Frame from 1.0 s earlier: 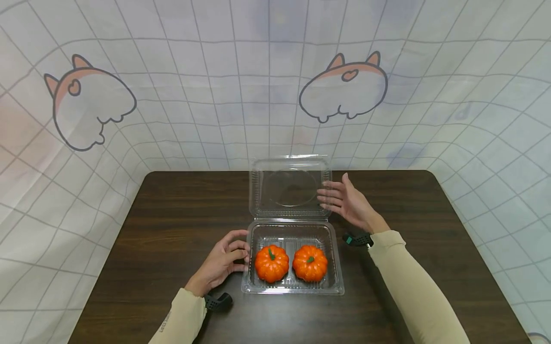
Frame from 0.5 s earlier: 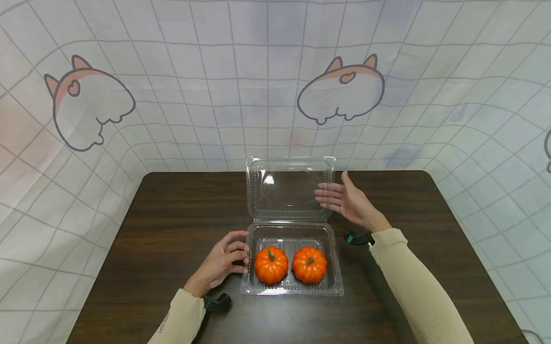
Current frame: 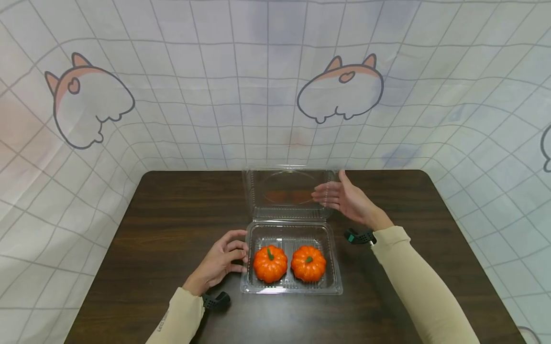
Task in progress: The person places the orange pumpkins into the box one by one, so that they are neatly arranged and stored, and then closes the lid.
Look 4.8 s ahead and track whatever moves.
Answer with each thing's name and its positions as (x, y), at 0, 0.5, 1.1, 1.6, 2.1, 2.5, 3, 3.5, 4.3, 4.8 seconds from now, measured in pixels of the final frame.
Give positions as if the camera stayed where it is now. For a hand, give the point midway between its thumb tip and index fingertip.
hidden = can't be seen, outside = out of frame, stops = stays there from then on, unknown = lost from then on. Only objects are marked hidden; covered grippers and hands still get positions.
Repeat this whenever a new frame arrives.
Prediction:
clear plastic clamshell box: (290, 228) (290, 234) (290, 240) (291, 246) (292, 250) (293, 252) (293, 255) stops
right hand: (324, 180) (320, 184) (324, 189) (319, 200) (317, 210) (315, 226) (311, 244) (311, 254) (305, 259) (305, 260)

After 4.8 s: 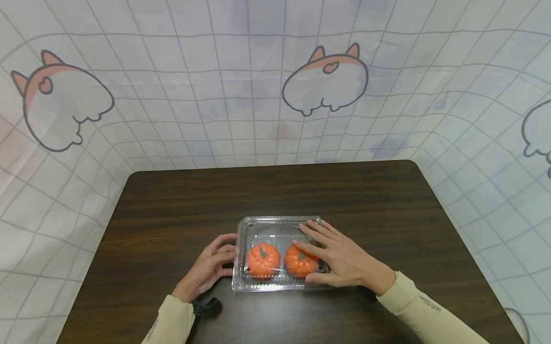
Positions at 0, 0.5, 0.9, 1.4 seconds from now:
left hand: (238, 241) (236, 265) (243, 281) (245, 282)
right hand: (298, 256) (298, 251) (299, 248) (333, 230)

